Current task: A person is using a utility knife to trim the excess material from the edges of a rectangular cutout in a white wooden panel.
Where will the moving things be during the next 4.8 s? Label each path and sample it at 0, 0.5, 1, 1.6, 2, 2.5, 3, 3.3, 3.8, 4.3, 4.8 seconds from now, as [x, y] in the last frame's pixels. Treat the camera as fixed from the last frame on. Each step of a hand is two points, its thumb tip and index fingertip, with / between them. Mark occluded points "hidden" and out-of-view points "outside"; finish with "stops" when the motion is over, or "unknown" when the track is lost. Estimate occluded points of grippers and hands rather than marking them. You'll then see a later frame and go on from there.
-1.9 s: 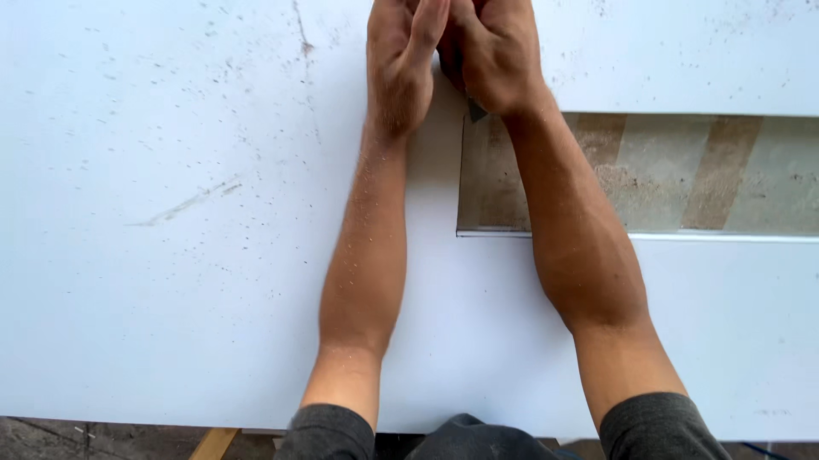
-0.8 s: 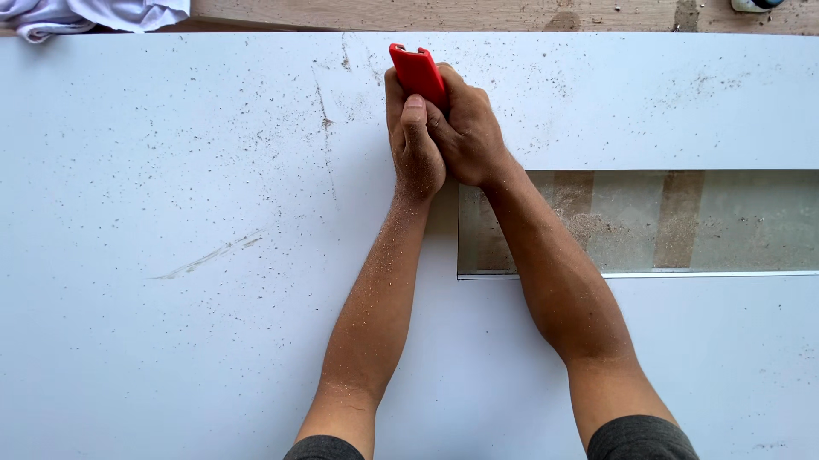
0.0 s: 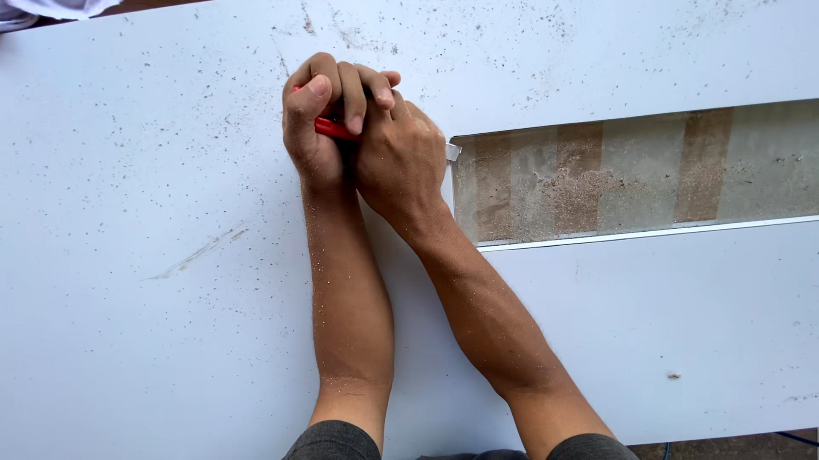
red utility knife: [352, 132] [359, 120] [392, 101] [475, 61] [443, 56] [422, 45] [440, 50] [444, 48] [443, 53] [436, 61] [426, 53]
left hand: [327, 83]/[335, 112] [344, 69]/[338, 100] [275, 46]/[330, 35] [367, 33]/[383, 4] [430, 19]/outside [406, 19]/outside [420, 19]/[440, 7] [420, 26]/[435, 18] [418, 27]/[425, 44] [419, 29]/[427, 41] [404, 32]/[419, 18]
right hand: [363, 113]/[369, 94] [375, 103]/[381, 95] [398, 107]/[409, 101] [488, 24]/[469, 34] [427, 27]/[423, 27] [403, 31]/[397, 29] [417, 26]/[415, 39] [418, 27]/[413, 42] [422, 33]/[414, 37] [423, 28]/[414, 43] [406, 33]/[408, 53]

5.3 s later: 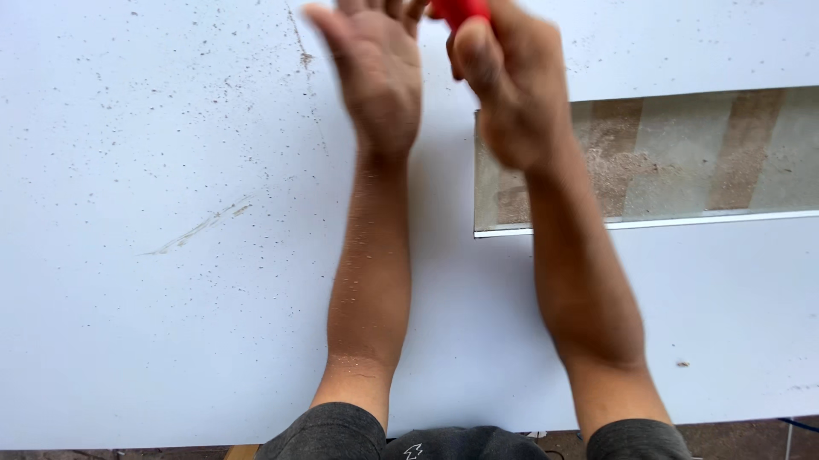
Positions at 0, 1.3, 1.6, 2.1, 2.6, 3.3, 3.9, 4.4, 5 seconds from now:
red utility knife: [468, 19] [394, 76] [529, 12] [717, 55] [390, 126] [387, 114] [393, 104] [511, 325] outside
left hand: [311, 19]/outside [361, 11]/[355, 35] [364, 2]/outside [496, 90]/[469, 3] [231, 31]/[320, 5] [277, 37]/[345, 57] [280, 32]/[348, 62] unknown
right hand: [450, 35]/[436, 36] [349, 63]/[392, 53] [557, 34]/[534, 56] outside/[731, 49] [333, 141]/[386, 113] [348, 116]/[383, 92] [352, 115]/[386, 93] [484, 346]/[508, 299] outside

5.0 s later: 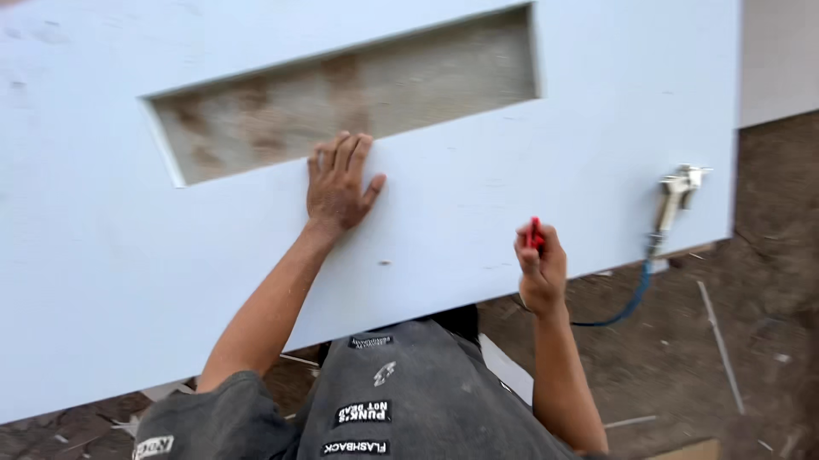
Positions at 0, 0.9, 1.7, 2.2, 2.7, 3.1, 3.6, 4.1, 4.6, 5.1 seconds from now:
red utility knife: [535, 238] [598, 84] [492, 132] [498, 136] stops
left hand: [377, 179]/[361, 141] [477, 93]/[464, 112] [466, 110]/[476, 93] [487, 101]/[492, 91] [495, 96]/[492, 92] [491, 98]/[490, 91] [491, 99]/[490, 90] [494, 99]/[490, 94] stops
right hand: [519, 257]/[511, 237] [579, 96]/[611, 57] [475, 154]/[474, 148] [489, 166]/[486, 160] [496, 169]/[497, 158] [489, 169]/[493, 156] stops

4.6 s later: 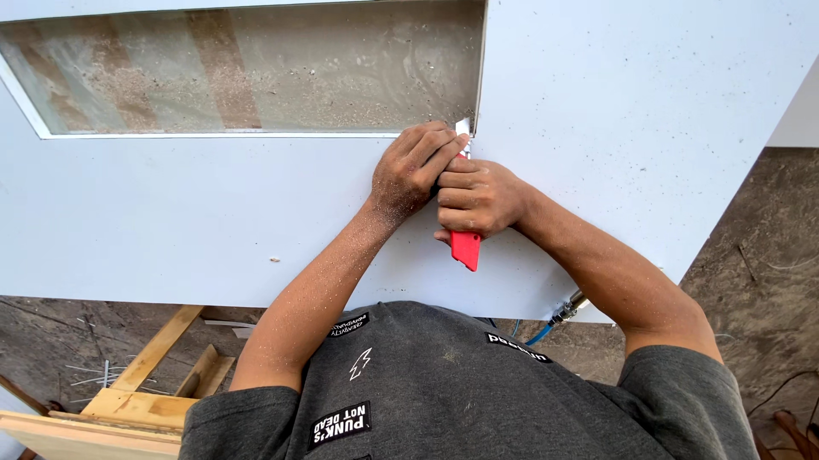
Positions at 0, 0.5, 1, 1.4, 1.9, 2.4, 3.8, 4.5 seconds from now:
red utility knife: [465, 197] [468, 198] [434, 233] [486, 247] [521, 172] [525, 154] [523, 149] [517, 159]
left hand: [461, 153]/[466, 140] [465, 152]/[464, 141] [435, 186]/[442, 179] [465, 227]/[456, 220] [441, 148]/[449, 151] [477, 112]/[470, 116] [462, 104]/[464, 115] [466, 107]/[464, 111]
right hand: [433, 236]/[453, 216] [434, 233]/[454, 215] [472, 232]/[454, 214] [478, 262]/[486, 245] [498, 152]/[517, 182] [504, 143]/[530, 173] [500, 136]/[530, 164] [497, 133]/[524, 168]

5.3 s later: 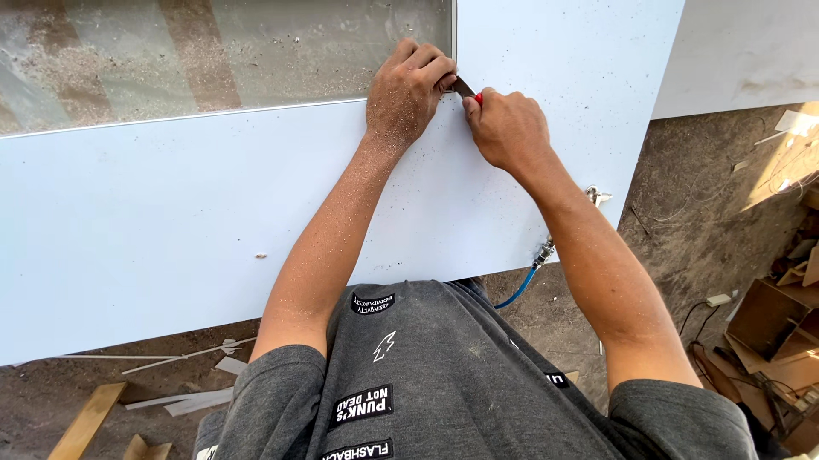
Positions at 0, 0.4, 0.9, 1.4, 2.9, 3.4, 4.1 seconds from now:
red utility knife: [490, 110] [489, 105] [495, 122] [488, 122] [527, 132] [491, 102] outside
left hand: [450, 71]/[448, 72] [446, 56]/[449, 61] [432, 78]/[434, 76] [449, 98]/[446, 94] [454, 79]/[445, 84] [422, 84]/[426, 81] [445, 26]/[431, 15]
right hand: [468, 95]/[493, 120] [467, 91]/[492, 113] [479, 114]/[488, 112] [467, 112]/[482, 120] [529, 126]/[523, 128] [478, 89]/[492, 113] outside

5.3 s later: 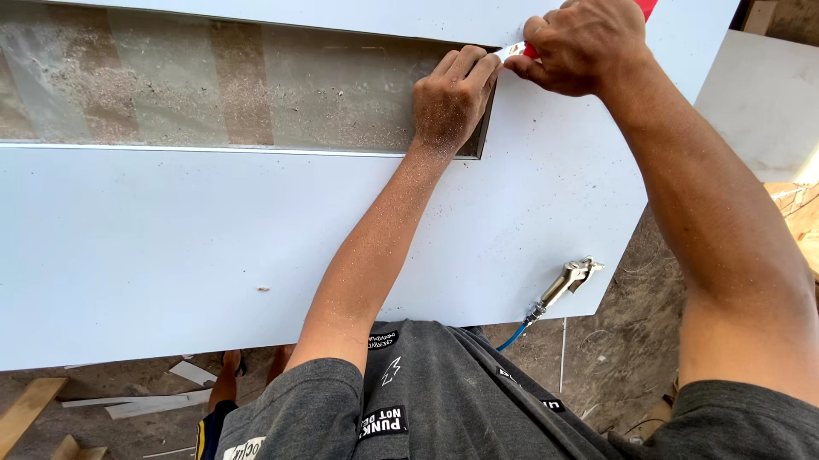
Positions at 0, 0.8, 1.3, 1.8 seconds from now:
red utility knife: [563, 38] [563, 36] [625, 99] [569, 45]
left hand: [498, 58]/[493, 60] [501, 60]/[493, 63] [504, 28]/[497, 53] [480, 106]/[498, 98]
right hand: [506, 60]/[551, 47] [504, 61]/[551, 42] [602, 110]/[618, 102] [564, 43]/[562, 47]

